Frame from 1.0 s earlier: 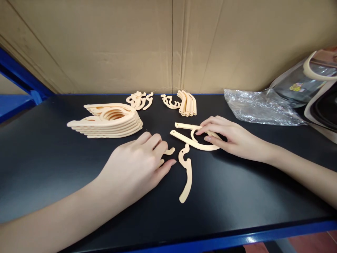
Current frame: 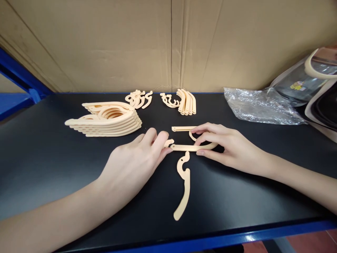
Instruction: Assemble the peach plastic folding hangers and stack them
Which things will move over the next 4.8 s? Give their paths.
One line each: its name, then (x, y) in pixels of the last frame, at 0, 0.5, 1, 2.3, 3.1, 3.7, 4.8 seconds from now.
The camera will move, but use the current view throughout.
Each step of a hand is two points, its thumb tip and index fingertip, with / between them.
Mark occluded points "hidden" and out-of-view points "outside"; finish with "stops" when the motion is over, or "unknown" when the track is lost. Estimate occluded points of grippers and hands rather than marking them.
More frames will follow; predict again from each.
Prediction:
peach hanger extension arm: (168, 143) (166, 146) (168, 144) (167, 152) (168, 156) (167, 158) (166, 155)
left hand: (167, 146)/(160, 143) (167, 146)/(159, 146) (166, 144)/(158, 156) (181, 159)/(157, 161) (179, 158)/(158, 156) (178, 161)/(157, 159) (178, 161)/(163, 164)
right hand: (200, 153)/(196, 151) (200, 151)/(196, 151) (200, 154)/(198, 153) (199, 157)/(200, 158) stops

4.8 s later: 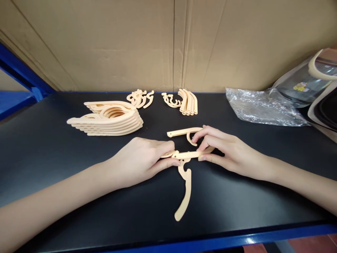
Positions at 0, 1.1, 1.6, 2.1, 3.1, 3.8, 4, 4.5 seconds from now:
peach hanger extension arm: (167, 155) (168, 157) (166, 161) (177, 145) (189, 144) (189, 143) (189, 143) (177, 145)
left hand: (180, 161)/(164, 164) (179, 161)/(157, 157) (169, 157)/(161, 160) (167, 152)/(182, 157) (178, 170)/(193, 161) (165, 157)/(186, 155) (165, 156)/(185, 153) (164, 155)/(179, 151)
right hand: (201, 157)/(203, 160) (202, 157)/(202, 159) (201, 157)/(200, 157) (201, 163)/(192, 147) (200, 164)/(192, 147) (201, 158)/(197, 149) (201, 157)/(197, 148) (203, 154)/(196, 150)

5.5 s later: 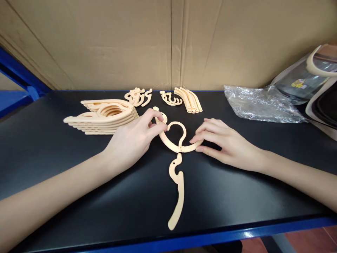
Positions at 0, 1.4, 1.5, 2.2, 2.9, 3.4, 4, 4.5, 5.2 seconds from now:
peach hanger body with hook: (180, 144) (171, 150) (171, 150) (165, 145) (164, 144) (164, 145) (162, 146) (151, 134) (150, 131)
peach hanger extension arm: (163, 118) (173, 122) (173, 122) (173, 126) (173, 125) (172, 126) (172, 127) (165, 129) (164, 126)
peach hanger extension arm: (181, 188) (192, 211) (205, 202) (204, 165) (205, 159) (202, 147) (204, 140) (205, 143) (206, 144)
left hand: (148, 130)/(163, 129) (171, 145)/(177, 127) (171, 144)/(178, 129) (161, 142)/(175, 134) (151, 145)/(174, 140) (153, 144)/(175, 139) (150, 140)/(170, 139) (182, 172)/(191, 152) (178, 162)/(173, 159)
right hand: (198, 148)/(193, 146) (199, 237)/(187, 206) (199, 223)/(191, 195) (201, 159)/(189, 161) (202, 151)/(195, 154) (203, 150)/(199, 146) (211, 138)/(197, 132) (212, 139)/(200, 144) (216, 140)/(199, 144)

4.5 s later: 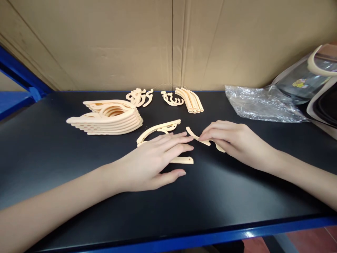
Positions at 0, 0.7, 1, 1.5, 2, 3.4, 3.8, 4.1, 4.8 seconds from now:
peach hanger body with hook: (153, 134) (152, 131) (151, 130) (151, 132) (150, 136) (145, 138) (150, 138) (151, 135) (150, 133)
peach hanger extension arm: (166, 129) (165, 126) (163, 125) (161, 127) (160, 124) (154, 118) (159, 118) (157, 115) (152, 112)
peach hanger extension arm: (206, 143) (207, 144) (205, 146) (203, 148) (203, 152) (198, 154) (211, 141) (205, 145) (208, 146)
left hand: (184, 172)/(192, 152) (180, 162)/(175, 159) (183, 166)/(177, 160) (183, 171)/(176, 166) (180, 161)/(185, 159) (187, 158)/(188, 157) (194, 156)/(196, 154) (192, 154)/(196, 153) (189, 151)/(194, 146)
right hand: (213, 138)/(201, 144) (218, 140)/(200, 144) (209, 145)/(200, 144) (207, 147)/(202, 145) (208, 152)/(207, 154) (197, 160)/(196, 158) (200, 145)/(199, 148) (201, 143)/(219, 153) (199, 150)/(215, 156)

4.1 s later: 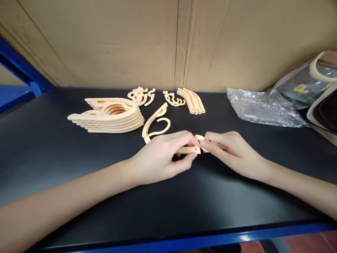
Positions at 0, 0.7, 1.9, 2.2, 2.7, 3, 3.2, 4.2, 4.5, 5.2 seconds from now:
peach hanger extension arm: (159, 115) (155, 111) (155, 111) (155, 110) (154, 107) stops
peach hanger extension arm: (206, 145) (209, 147) (211, 150) (211, 152) (205, 151) (205, 151) (205, 148) (205, 145) (205, 145) (206, 150)
left hand: (193, 155)/(197, 154) (190, 151)/(195, 147) (191, 150)/(195, 141) (193, 152)/(196, 146) (193, 153)/(193, 151) (193, 154)/(194, 153) (193, 154)/(198, 147) (191, 151)/(204, 137) (191, 151)/(204, 138) (192, 153)/(201, 148)
right hand: (202, 144)/(220, 154) (200, 151)/(216, 158) (199, 156)/(205, 155) (200, 158)/(203, 157) (202, 156)/(205, 160) (202, 157)/(203, 159) (205, 153)/(203, 157) (208, 148)/(204, 155) (209, 150)/(204, 155) (205, 156)/(205, 159)

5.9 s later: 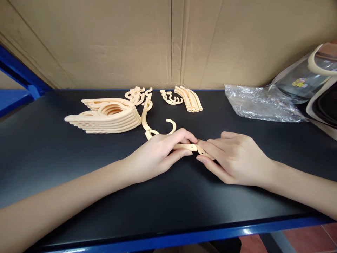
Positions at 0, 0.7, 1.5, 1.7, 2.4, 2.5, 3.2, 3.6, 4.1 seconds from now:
peach hanger body with hook: (153, 133) (152, 134) (152, 133) (153, 134) (172, 153) (168, 157) stops
peach hanger extension arm: (149, 108) (149, 109) (149, 110) (149, 110) (156, 111) hidden hidden hidden hidden
peach hanger extension arm: (206, 155) (206, 159) (204, 161) (208, 162) (206, 152) (203, 154) (196, 151) (191, 153) (187, 153)
left hand: (191, 152)/(196, 145) (192, 156)/(197, 147) (189, 156)/(190, 155) (191, 160)/(195, 160) (181, 141)/(181, 123) (177, 137)/(178, 120) (170, 133)/(178, 123) (173, 134)/(176, 124) (178, 135)/(177, 127)
right hand: (200, 156)/(200, 151) (200, 164)/(203, 153) (198, 162)/(199, 155) (202, 163)/(209, 164) (210, 167)/(203, 169) (209, 166)/(202, 171) (201, 175)/(201, 172) (205, 169)/(191, 168) (208, 165)/(187, 164)

